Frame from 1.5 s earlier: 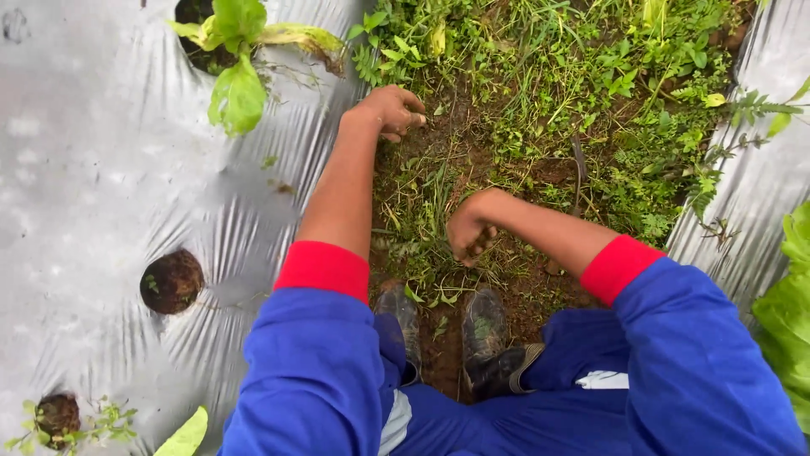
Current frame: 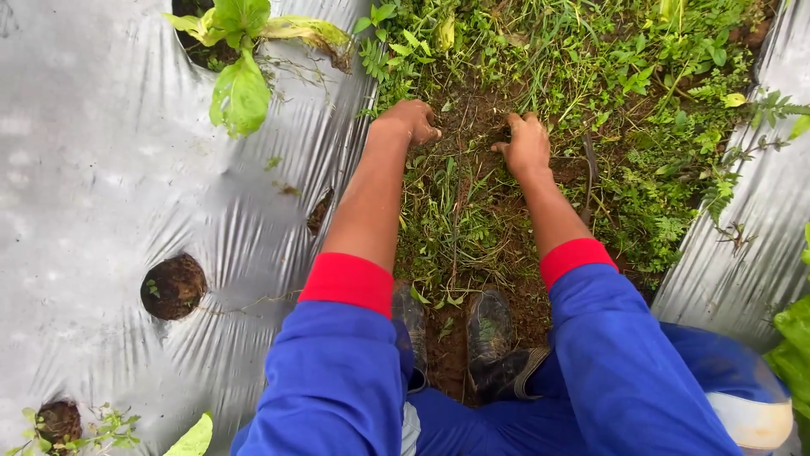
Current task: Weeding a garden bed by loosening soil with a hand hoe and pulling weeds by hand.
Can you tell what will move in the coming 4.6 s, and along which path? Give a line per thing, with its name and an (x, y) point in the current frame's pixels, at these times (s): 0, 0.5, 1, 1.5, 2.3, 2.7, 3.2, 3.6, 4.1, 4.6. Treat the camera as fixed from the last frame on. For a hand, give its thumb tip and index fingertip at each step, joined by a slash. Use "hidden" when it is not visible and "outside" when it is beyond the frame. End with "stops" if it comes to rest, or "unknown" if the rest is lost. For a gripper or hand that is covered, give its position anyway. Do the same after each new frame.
pile of loose weeds and grass: (449, 228) (449, 228) (449, 228) (449, 228) (449, 228) (453, 235) (458, 229) (461, 221) stops
small weed tuft with muddy roots: hidden (475, 123) (480, 118) (437, 178) hidden hidden hidden hidden hidden hidden
left hand: (440, 137)/(431, 125) (442, 139)/(432, 129) (439, 135)/(432, 126) (442, 124)/(439, 116) (449, 191)/(433, 179) (464, 222)/(434, 171) (452, 261)/(448, 178) (447, 254)/(447, 175) (444, 245)/(452, 207) (444, 269)/(453, 213)
right hand: (495, 147)/(507, 123) (479, 132)/(484, 119) (478, 137)/(478, 119) (430, 191)/(438, 172) (461, 129)/(474, 137) (476, 124)/(480, 140) (464, 128)/(477, 131) (475, 115)/(481, 132) (478, 112)/(483, 122) (477, 113)/(479, 118)

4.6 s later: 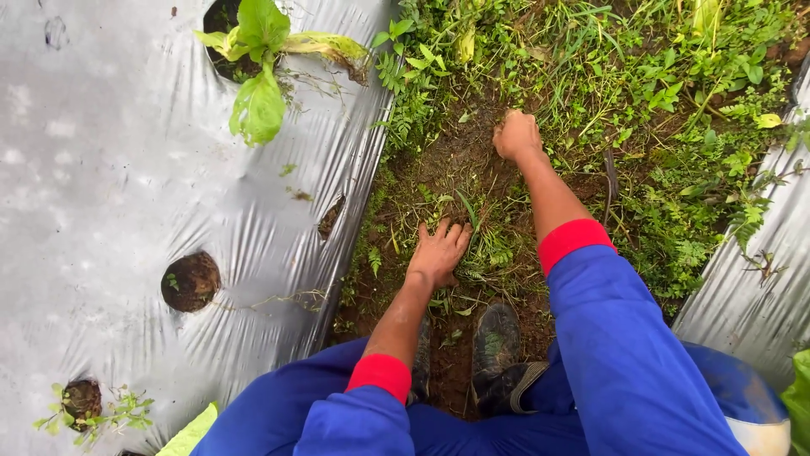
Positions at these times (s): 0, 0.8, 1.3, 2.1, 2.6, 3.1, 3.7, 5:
handful of green weed sprigs: hidden (408, 136) (408, 136) (406, 130) (416, 137) (420, 145) (423, 153) (437, 174)
left hand: (454, 287)/(467, 231) (457, 268)/(469, 208) (455, 263)/(468, 204) (451, 255)/(465, 205) (454, 253)/(465, 207) (460, 243)/(464, 208) (455, 235)/(459, 204) (456, 246)/(463, 220)
right hand: (499, 131)/(501, 136) (408, 168)/(427, 122) (429, 178)/(430, 182) (391, 137)/(403, 136) (399, 140)/(415, 131) (400, 146)/(405, 151) (404, 155)/(408, 160) (422, 182)/(430, 202)

